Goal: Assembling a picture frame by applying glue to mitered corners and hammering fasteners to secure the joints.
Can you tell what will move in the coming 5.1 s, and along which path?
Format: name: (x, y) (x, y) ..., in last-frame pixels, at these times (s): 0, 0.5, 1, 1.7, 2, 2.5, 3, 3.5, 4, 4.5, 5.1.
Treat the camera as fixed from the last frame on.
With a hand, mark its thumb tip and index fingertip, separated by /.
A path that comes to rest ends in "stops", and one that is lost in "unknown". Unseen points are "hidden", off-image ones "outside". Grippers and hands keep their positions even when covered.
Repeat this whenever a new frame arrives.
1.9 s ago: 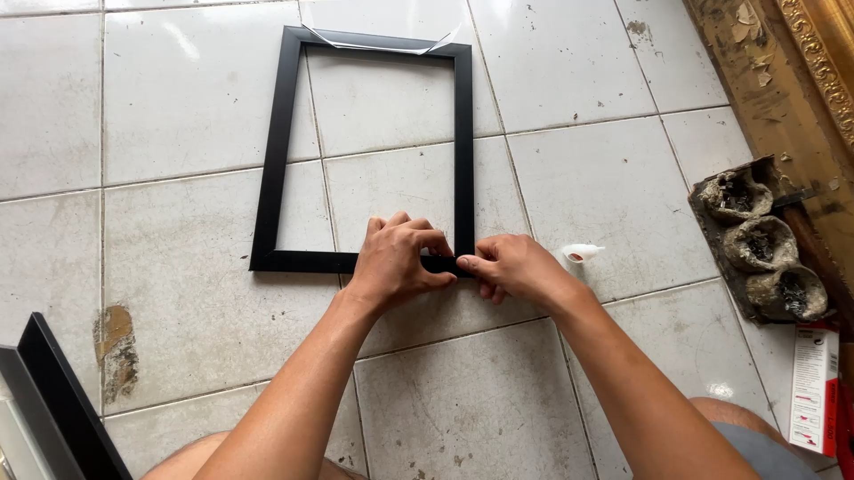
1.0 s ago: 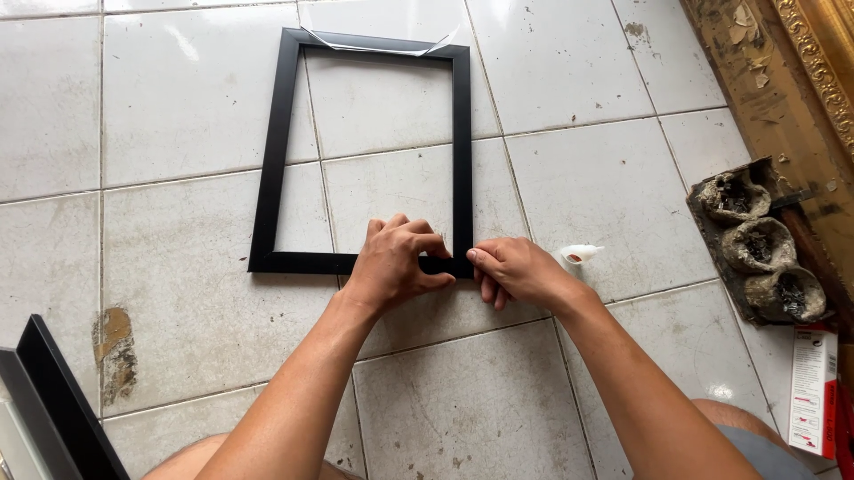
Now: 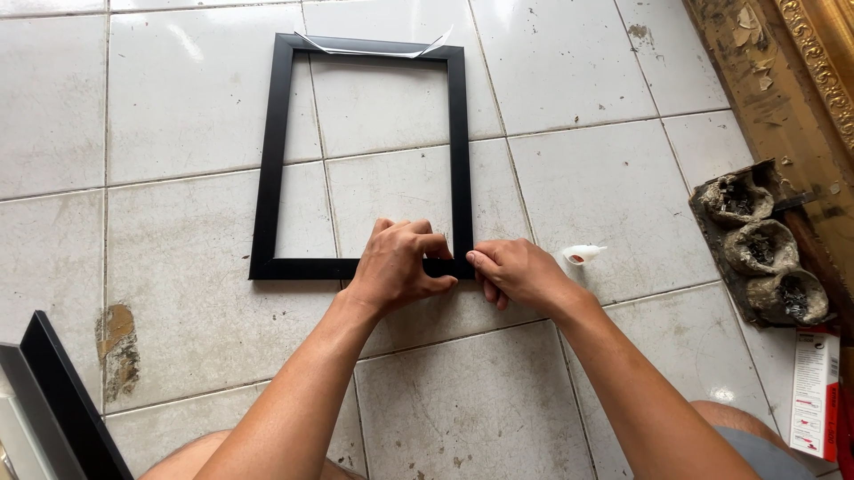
small white glue bottle: (580, 256) (580, 256) (580, 256) (580, 256) (580, 256) (580, 256) (580, 256) (584, 256) (521, 282) (500, 302) (499, 300)
left hand: (454, 279)/(443, 263) (455, 280)/(445, 264) (452, 284)/(473, 239) (456, 282)/(472, 252) stops
right hand: (470, 254)/(479, 284) (472, 255)/(479, 284) (471, 258)/(477, 281) (477, 261)/(478, 284) (476, 263)/(474, 285) (470, 266)/(474, 286) (498, 305)/(500, 308) (568, 278)/(616, 250) (505, 293)/(511, 278) (493, 314)/(510, 315) (491, 311)/(506, 314)

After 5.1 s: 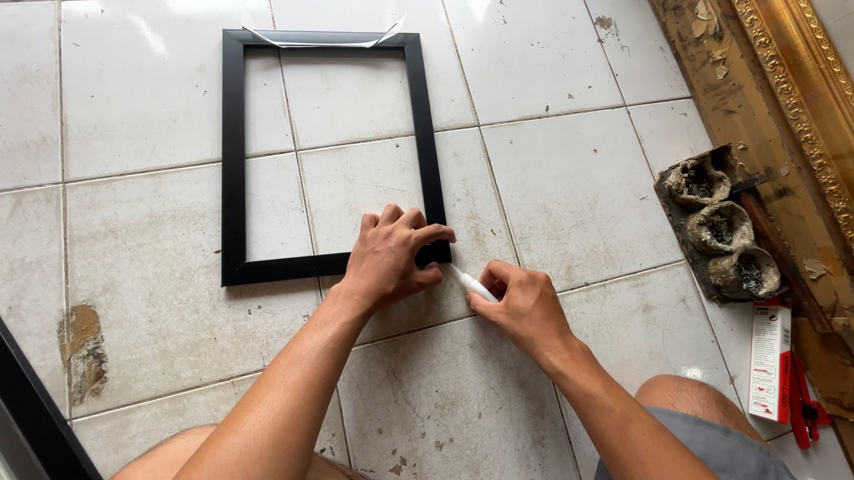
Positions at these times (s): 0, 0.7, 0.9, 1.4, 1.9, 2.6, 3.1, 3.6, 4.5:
black picture frame: (330, 151) (328, 151) (328, 151) (328, 151) (327, 151) (328, 152) (329, 159) (321, 166) (317, 166)
small white glue bottle: (475, 285) (474, 285) (474, 285) (473, 284) (473, 284) (474, 283) (557, 237) (561, 220) (561, 220)
right hand: (468, 297)/(483, 300) (468, 296)/(481, 299) (469, 295)/(482, 298) (469, 295)/(482, 298) (470, 295)/(484, 299) (473, 295)/(486, 298) (546, 242)/(569, 234) (469, 279)/(488, 238) (458, 256)/(458, 250)

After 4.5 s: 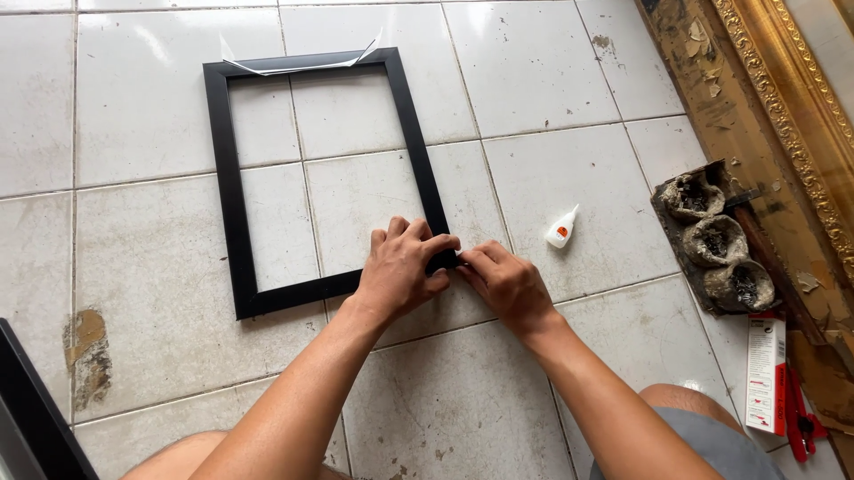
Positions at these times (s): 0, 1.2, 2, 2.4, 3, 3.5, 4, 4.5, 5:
black picture frame: (324, 176) (325, 176) (324, 175) (322, 175) (330, 178) (380, 235) (361, 275) (410, 230) (599, 222)
left hand: (440, 274)/(454, 247) (442, 275)/(454, 246) (441, 273)/(451, 256) (457, 249)/(445, 261) (410, 287)/(399, 261) (441, 350)/(440, 324) (411, 380)/(367, 365) (402, 362)/(371, 338) (393, 375)/(332, 312)
right hand: (461, 266)/(461, 260) (461, 271)/(469, 249) (504, 262)/(495, 262) (500, 250)/(495, 246) (495, 242)/(480, 268) (501, 282)/(472, 292) (464, 327)/(449, 322) (447, 358)/(451, 341) (435, 397)/(453, 373)

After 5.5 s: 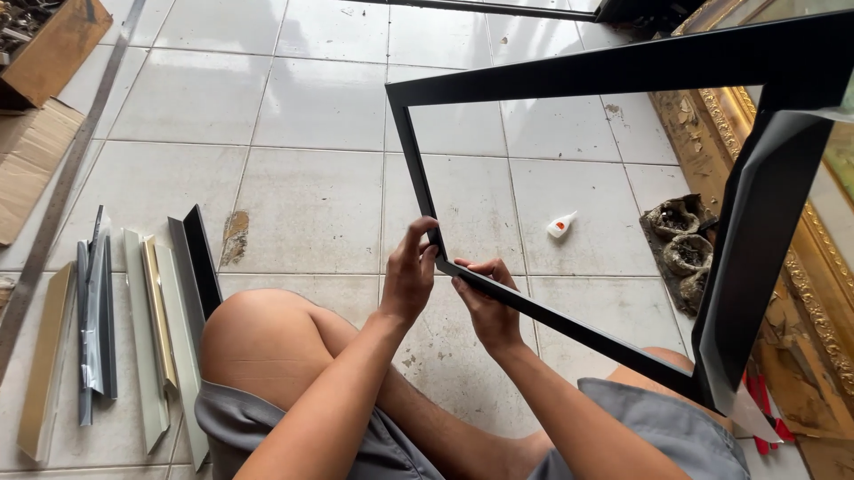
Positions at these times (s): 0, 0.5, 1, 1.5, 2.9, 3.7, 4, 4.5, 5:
black picture frame: (587, 207) (597, 200) (577, 211) (603, 235) (621, 277) (620, 275) (619, 274) (618, 273) (614, 267)
small white glue bottle: (560, 225) (560, 225) (559, 227) (543, 227) (485, 259) (486, 258) (486, 256) (487, 256) (521, 251)
left hand: (431, 247)/(435, 223) (463, 264)/(459, 245) (459, 259)/(454, 237) (460, 262)/(460, 240) stops
right hand: (451, 277)/(467, 271) (470, 287)/(473, 267) (560, 216)/(569, 236) (533, 227)/(546, 237) (486, 267)/(485, 255) (486, 266)/(484, 254) (485, 266)/(483, 256) (485, 265)/(484, 257) (511, 262)/(514, 249)

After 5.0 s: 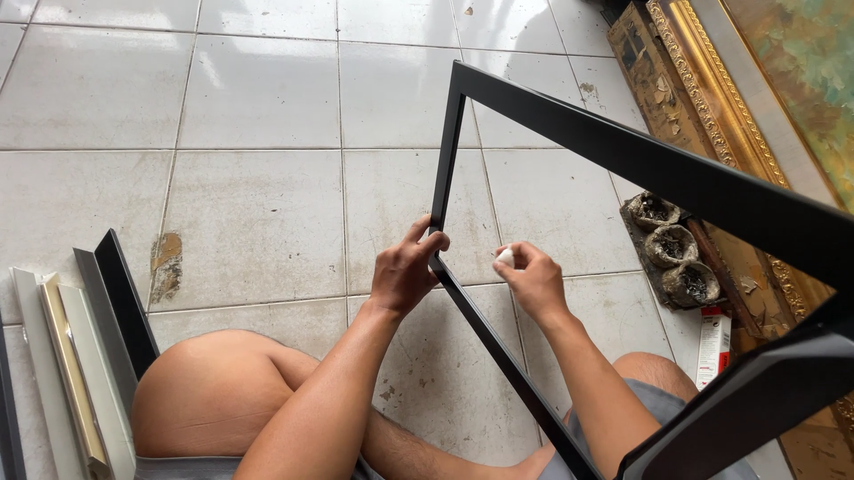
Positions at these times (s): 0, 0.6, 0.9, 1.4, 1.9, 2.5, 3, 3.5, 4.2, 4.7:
black picture frame: (607, 273) (599, 224) (585, 173) (632, 142) (513, 112) (400, 134) (395, 152) (395, 163) (394, 170) (394, 171)
small white glue bottle: (506, 259) (515, 257) (520, 257) (520, 257) (520, 257) (520, 257) (525, 258) (505, 260) (498, 270) (498, 269)
left hand: (435, 267)/(440, 252) (431, 266)/(433, 246) (442, 268)/(445, 225) (454, 253)/(446, 200) (471, 219)/(488, 198) (426, 205)/(419, 207) (407, 205)/(406, 211) (398, 210)/(397, 216) stops
right hand: (494, 268)/(496, 253) (491, 289)/(492, 243) (465, 275)/(457, 259) (525, 228)/(512, 227) (492, 209)/(500, 224) (429, 247)/(441, 217) (508, 266)/(526, 236) (497, 275)/(497, 281) (484, 279)/(502, 299) (484, 279)/(510, 301)

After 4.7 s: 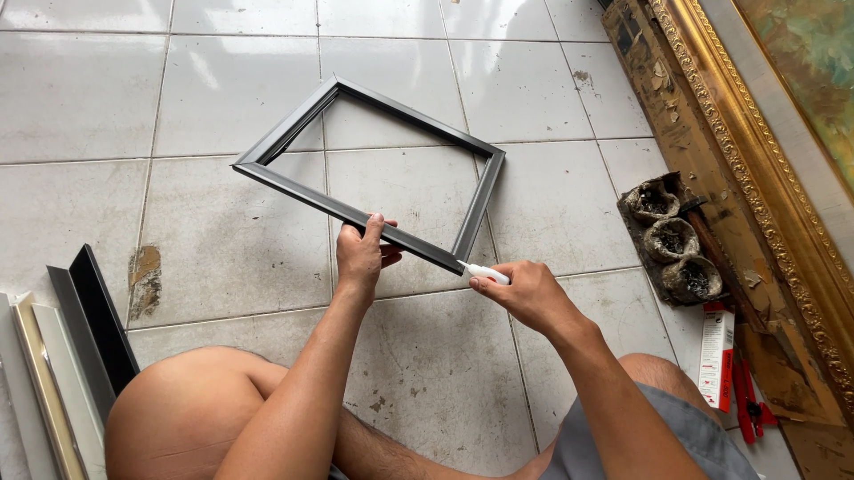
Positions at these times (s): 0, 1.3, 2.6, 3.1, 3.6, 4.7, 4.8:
black picture frame: (378, 173) (379, 172) (381, 174) (375, 173) (384, 139) (442, 166) (453, 182)
small white glue bottle: (486, 275) (488, 278) (531, 252) stops
left hand: (379, 216)/(378, 221) (380, 213)/(381, 221) (393, 219)/(385, 223) (386, 218)/(381, 223) (416, 213)/(407, 212) (329, 191)/(366, 213) (326, 182)/(357, 209)
right hand: (471, 286)/(500, 308) (476, 290)/(509, 309) (460, 252)/(488, 251) (498, 245)/(490, 252) (454, 261)/(453, 221) (517, 207)/(482, 205) (559, 200)/(523, 199)

